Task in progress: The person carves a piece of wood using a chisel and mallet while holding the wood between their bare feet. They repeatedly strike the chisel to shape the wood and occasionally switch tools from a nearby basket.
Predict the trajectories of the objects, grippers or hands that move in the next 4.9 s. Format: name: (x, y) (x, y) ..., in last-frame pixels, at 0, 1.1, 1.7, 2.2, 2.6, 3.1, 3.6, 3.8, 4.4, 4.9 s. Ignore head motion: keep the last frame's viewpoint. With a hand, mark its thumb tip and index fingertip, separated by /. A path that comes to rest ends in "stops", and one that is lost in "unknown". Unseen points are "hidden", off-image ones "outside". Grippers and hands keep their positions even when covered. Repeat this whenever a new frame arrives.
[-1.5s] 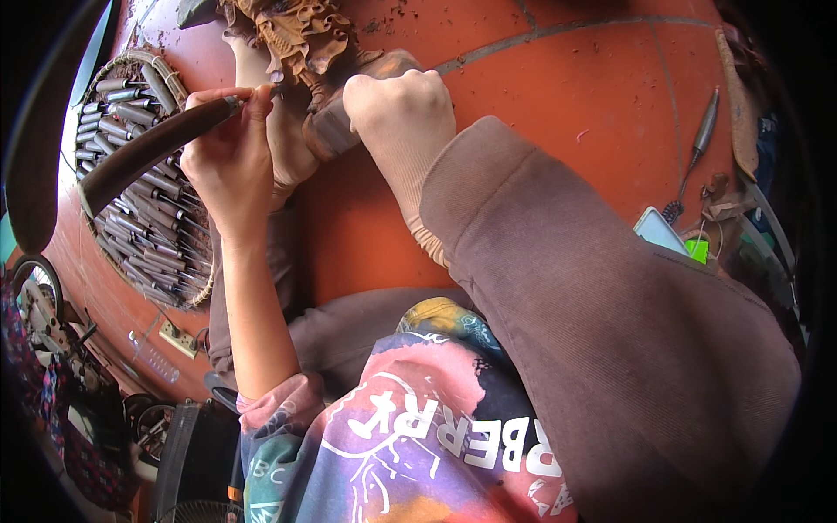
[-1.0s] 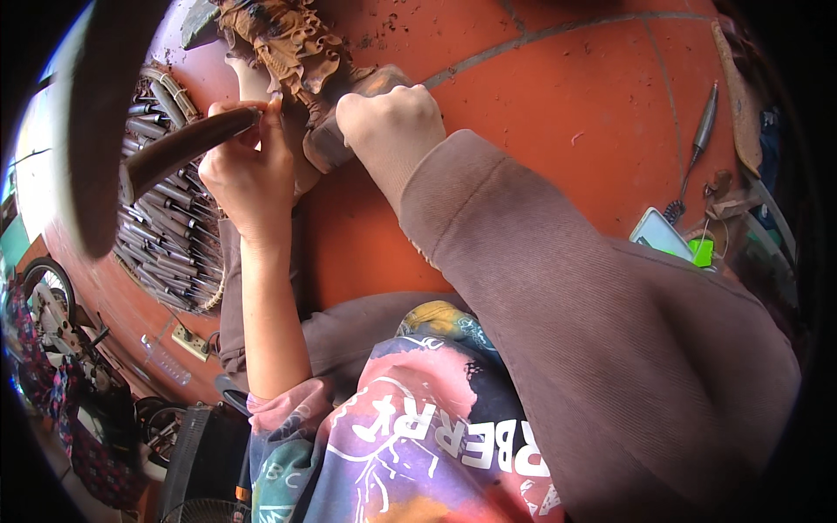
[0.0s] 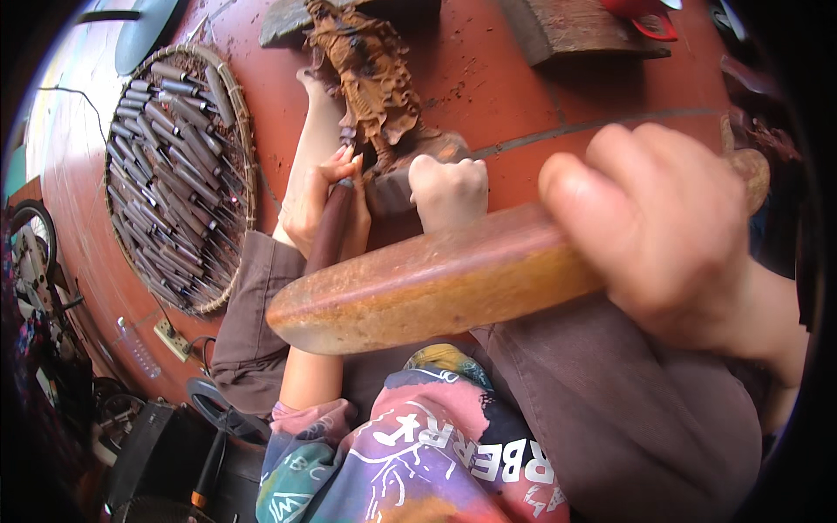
dark-handled narrow chisel: (336, 216) (225, 268) (209, 149) (166, 167) (120, 218) (149, 197) (146, 179) stops
flat wooden mallet: (484, 275) (532, 331) (533, 314) (543, 266) (530, 235) (550, 223) (559, 223) (562, 219) (563, 216) (566, 230)
left hand: (357, 158)/(344, 170) (268, 243)/(257, 241) (251, 146)/(246, 129) (202, 149)/(205, 141) (156, 197)/(163, 193) (188, 204)/(193, 218) (171, 218)/(174, 227) (151, 284)/(157, 286) (187, 286)/(188, 285) (173, 288)/(172, 291)
right hand: (595, 242)/(578, 192) (590, 298)/(579, 274) (598, 283)/(571, 261) (609, 258)/(581, 231) (566, 209)/(549, 189) (566, 199)/(561, 180) (545, 187)/(540, 172) (526, 178)/(521, 163) (522, 168)/(517, 154) (547, 175)/(541, 163)

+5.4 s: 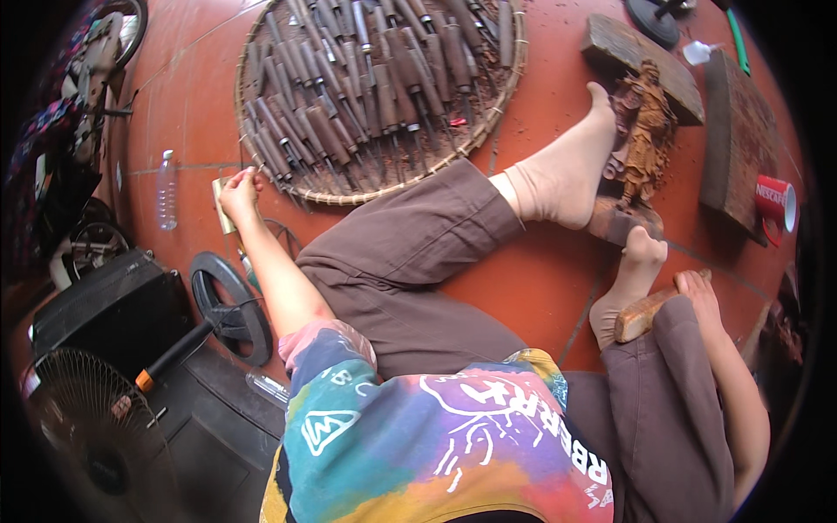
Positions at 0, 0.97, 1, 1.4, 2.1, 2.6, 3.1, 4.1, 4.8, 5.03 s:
flat wooden mallet: (649, 311) (640, 306) (640, 304) (633, 309) (633, 304) (620, 316) (681, 282) (751, 218) (524, 46) (575, 75)
brown-handled wide chisel: hidden hidden hidden hidden (418, 52) (416, 59) (439, 88) (539, 119) (548, 122) (566, 131)
left hand: (251, 166)/(249, 171) (397, 133)/(393, 130) (400, 131)/(395, 125) (420, 122)/(410, 118) (427, 69)/(417, 66) (443, 84)/(427, 84) (472, 115)/(465, 106) (596, 150)/(589, 145) (597, 149)/(589, 146) (600, 153)/(594, 151)
right hand: (658, 273)/(657, 263) (671, 292)/(670, 272) (671, 291)/(669, 271) (669, 288)/(670, 275) (669, 287)/(669, 271) (670, 309)/(670, 293) (708, 314)/(708, 290) (615, 233)/(618, 238) stops

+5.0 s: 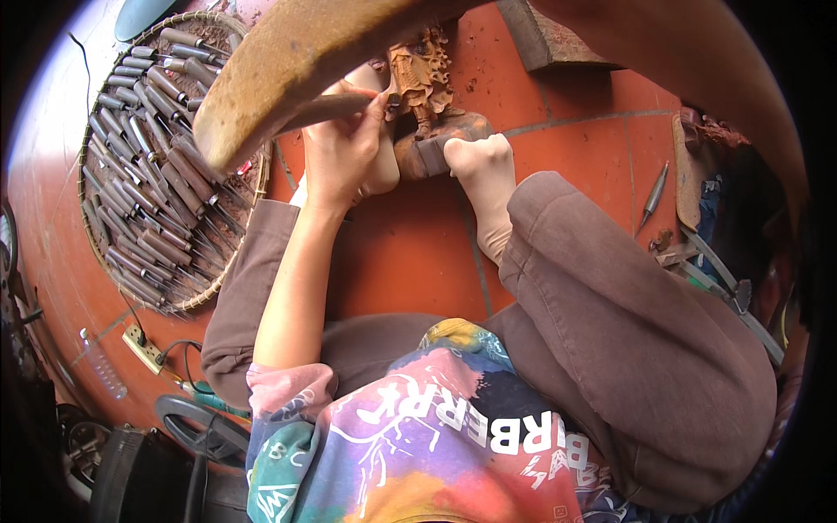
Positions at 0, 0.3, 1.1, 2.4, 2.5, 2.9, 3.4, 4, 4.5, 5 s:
flat wooden mallet: (320, 50) (396, 58) (224, 30) (262, 64) (226, 57) (379, 45) (403, 69) (220, 15) (153, 23) (238, 24)
brown-handled wide chisel: (327, 109) (316, 105) (279, 95) (319, 98) (325, 96) (342, 150) (372, 240) (299, 55) (298, 55) (327, 75)
left hand: (375, 102)/(366, 106) (383, 103)/(374, 107) (355, 99)/(345, 95) (373, 97)/(360, 96) (388, 94)/(377, 94) (383, 98)/(377, 97) (415, 154)/(410, 157) (353, 82)/(348, 74) (366, 85)/(359, 76) (380, 95)/(373, 85)
right hand: (450, 155)/(456, 163) (448, 158)/(449, 164) (444, 159)/(449, 166) (442, 157)/(441, 159) (453, 155)/(453, 158) (443, 157)/(446, 161) (434, 159)/(439, 163) (441, 155)/(442, 159) stops

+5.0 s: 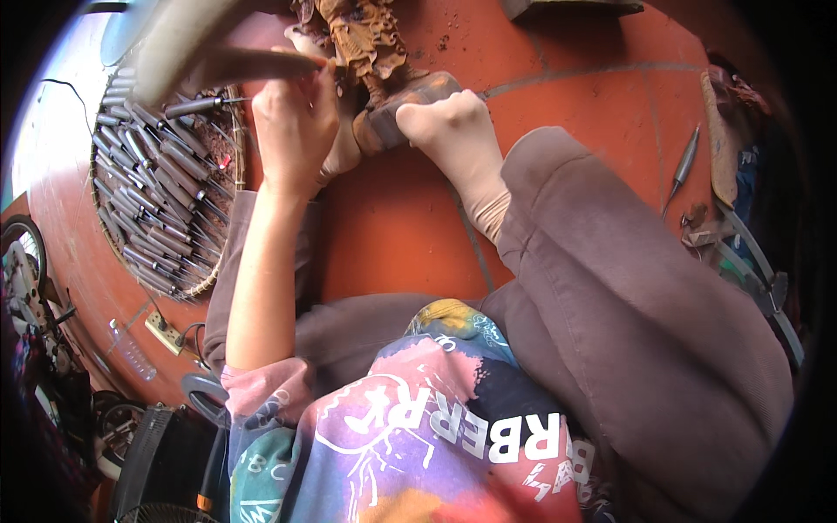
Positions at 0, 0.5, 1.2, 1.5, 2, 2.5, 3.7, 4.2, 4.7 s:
flat wooden mallet: (183, 39) (341, 18) hidden hidden hidden (176, 16) (161, 69) (128, 35) (130, 36)
brown-handled wide chisel: (268, 64) (253, 58) (233, 50) (263, 48) (302, 55) (273, 39) (227, 170) (247, 63) (239, 81)
left hand: (330, 71)/(318, 63) (337, 75)/(330, 78) (298, 70)/(294, 60) (297, 64)/(295, 54) (320, 62)/(315, 56) (324, 68)/(318, 57) (305, 103)/(298, 99) (318, 73)/(305, 69) (314, 79)/(301, 75)
right hand: (415, 120)/(421, 127) (410, 118)/(415, 126) (405, 124)/(411, 127) (409, 120)/(418, 126) (408, 122)/(413, 124) (405, 119)/(407, 125) stops

